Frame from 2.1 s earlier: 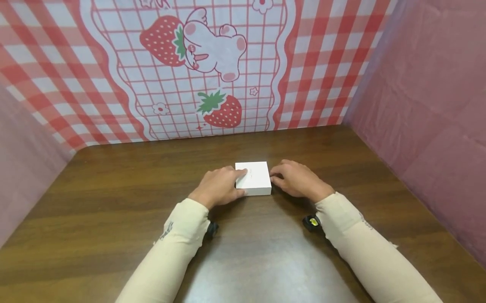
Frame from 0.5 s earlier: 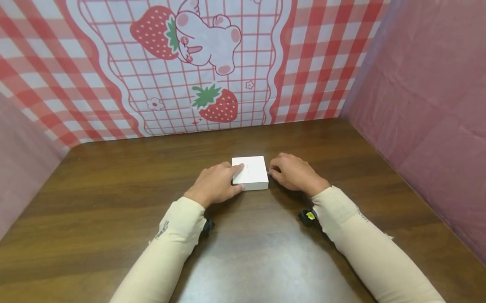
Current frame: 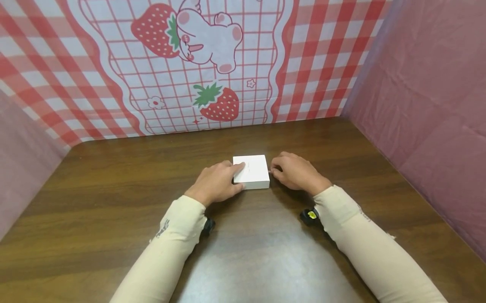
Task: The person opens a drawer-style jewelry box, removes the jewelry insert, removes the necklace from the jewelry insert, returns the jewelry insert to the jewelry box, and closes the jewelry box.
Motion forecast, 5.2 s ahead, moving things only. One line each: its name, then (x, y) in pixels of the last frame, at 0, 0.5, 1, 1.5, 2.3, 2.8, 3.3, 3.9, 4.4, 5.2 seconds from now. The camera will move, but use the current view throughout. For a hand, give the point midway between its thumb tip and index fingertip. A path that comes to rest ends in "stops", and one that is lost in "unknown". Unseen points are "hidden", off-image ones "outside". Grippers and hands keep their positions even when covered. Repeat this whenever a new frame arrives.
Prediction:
right hand: (276, 172) (276, 172) (277, 171) (279, 171) (282, 170) (283, 170) (284, 170) stops

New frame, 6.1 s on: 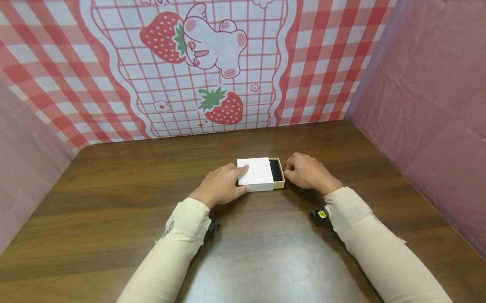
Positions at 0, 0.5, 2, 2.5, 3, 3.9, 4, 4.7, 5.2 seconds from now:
right hand: (292, 173) (292, 173) (295, 173) (296, 172) (297, 172) (300, 172) stops

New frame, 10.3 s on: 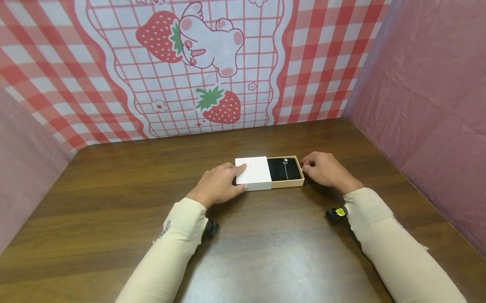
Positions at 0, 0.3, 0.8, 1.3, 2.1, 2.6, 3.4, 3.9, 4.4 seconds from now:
right hand: (308, 167) (307, 167) (307, 163) (306, 160) (305, 158) (303, 158) (298, 162) (297, 165) (296, 167)

